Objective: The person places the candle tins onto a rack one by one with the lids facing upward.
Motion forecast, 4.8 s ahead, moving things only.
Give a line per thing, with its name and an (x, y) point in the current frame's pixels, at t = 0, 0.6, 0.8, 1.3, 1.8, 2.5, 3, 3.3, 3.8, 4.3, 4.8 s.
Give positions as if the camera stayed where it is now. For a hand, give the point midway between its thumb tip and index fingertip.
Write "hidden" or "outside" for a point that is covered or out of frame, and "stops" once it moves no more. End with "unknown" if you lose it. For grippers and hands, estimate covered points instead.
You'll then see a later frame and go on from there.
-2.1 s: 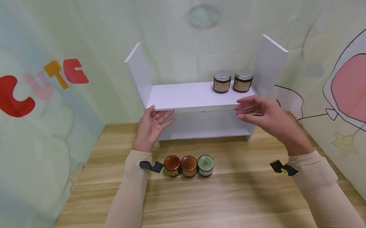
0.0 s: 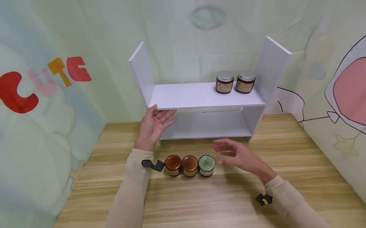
right hand: (209, 152) (203, 156) (202, 157) (200, 159) (198, 161) (196, 162) (195, 165) (195, 165) (196, 166) stops

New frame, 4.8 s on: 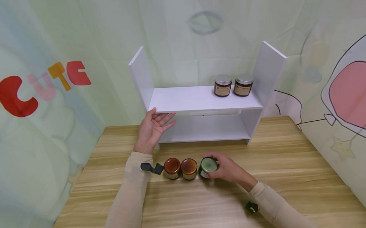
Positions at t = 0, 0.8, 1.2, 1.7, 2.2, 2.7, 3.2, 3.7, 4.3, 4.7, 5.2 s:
right hand: (197, 166) (199, 165) (201, 164) (203, 164) (205, 164) (206, 164) (207, 165) (207, 167) (204, 166) stops

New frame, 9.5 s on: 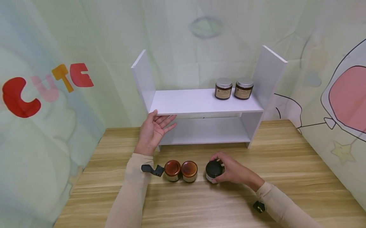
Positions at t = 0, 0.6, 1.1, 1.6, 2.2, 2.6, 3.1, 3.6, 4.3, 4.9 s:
green glass candle jar with black lid: (214, 172) (213, 172) (214, 172) (214, 170) (215, 164) (215, 158) (216, 151) (216, 145) (215, 134) (214, 129)
right hand: (204, 170) (205, 169) (205, 168) (206, 167) (207, 160) (208, 154) (209, 147) (208, 140) (207, 130) (206, 125)

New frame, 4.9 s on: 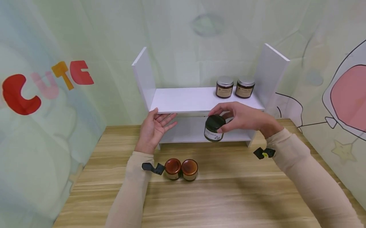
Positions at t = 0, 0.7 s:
green glass candle jar with black lid: (215, 128) (216, 118)
right hand: (207, 124) (208, 114)

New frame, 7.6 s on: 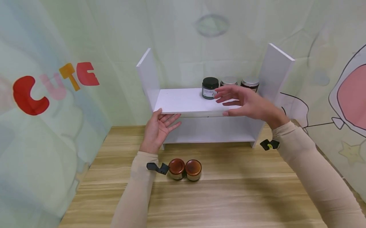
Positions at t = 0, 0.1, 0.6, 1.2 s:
right hand: (212, 103) (213, 107) (213, 124) (209, 137)

